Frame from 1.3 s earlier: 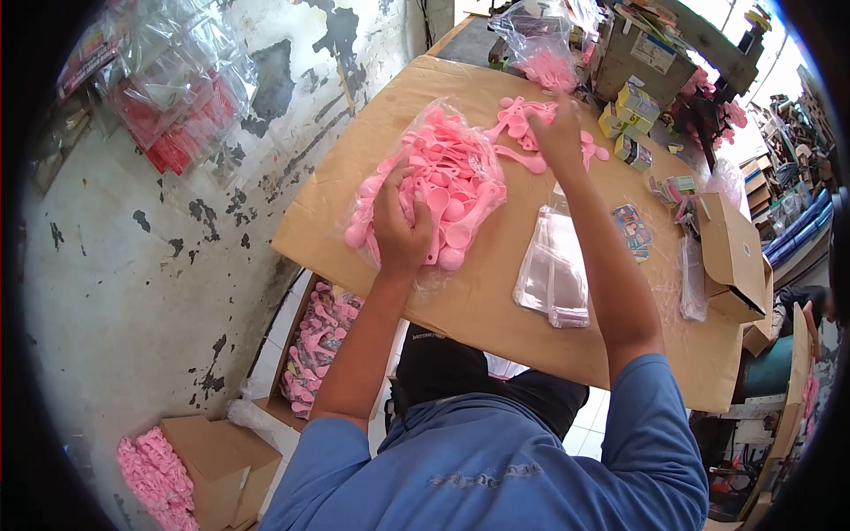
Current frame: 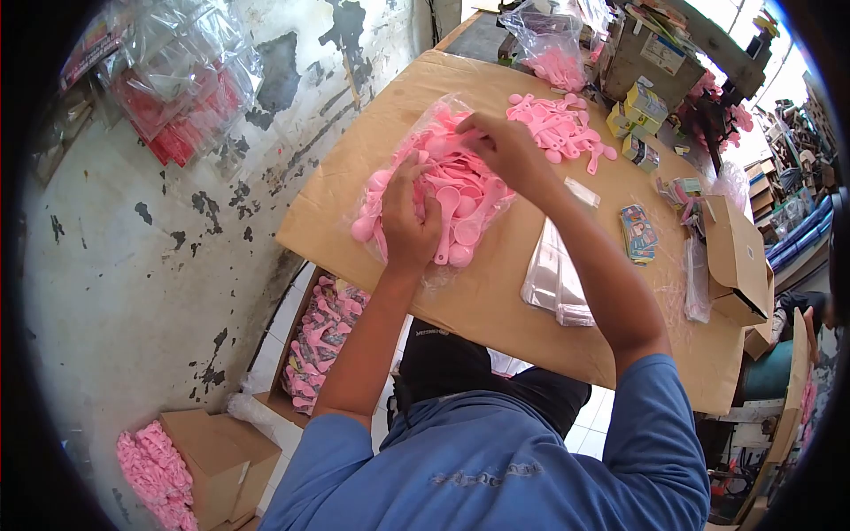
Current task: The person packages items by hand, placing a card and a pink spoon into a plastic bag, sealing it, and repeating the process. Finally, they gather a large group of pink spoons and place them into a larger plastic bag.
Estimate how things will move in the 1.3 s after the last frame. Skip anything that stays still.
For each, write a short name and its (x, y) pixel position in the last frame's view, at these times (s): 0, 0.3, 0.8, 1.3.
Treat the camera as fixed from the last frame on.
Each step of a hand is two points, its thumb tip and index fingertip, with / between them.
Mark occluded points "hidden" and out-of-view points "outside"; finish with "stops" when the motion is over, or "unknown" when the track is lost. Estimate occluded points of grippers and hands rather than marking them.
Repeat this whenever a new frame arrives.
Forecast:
pink plastic spoon: (469, 135) (552, 113) hidden hidden
pink plastic spoon: hidden hidden (445, 176) (497, 121)
right hand: (468, 141)/(465, 128) (555, 114)/(559, 102) (441, 183)/(440, 170) (493, 132)/(501, 136)

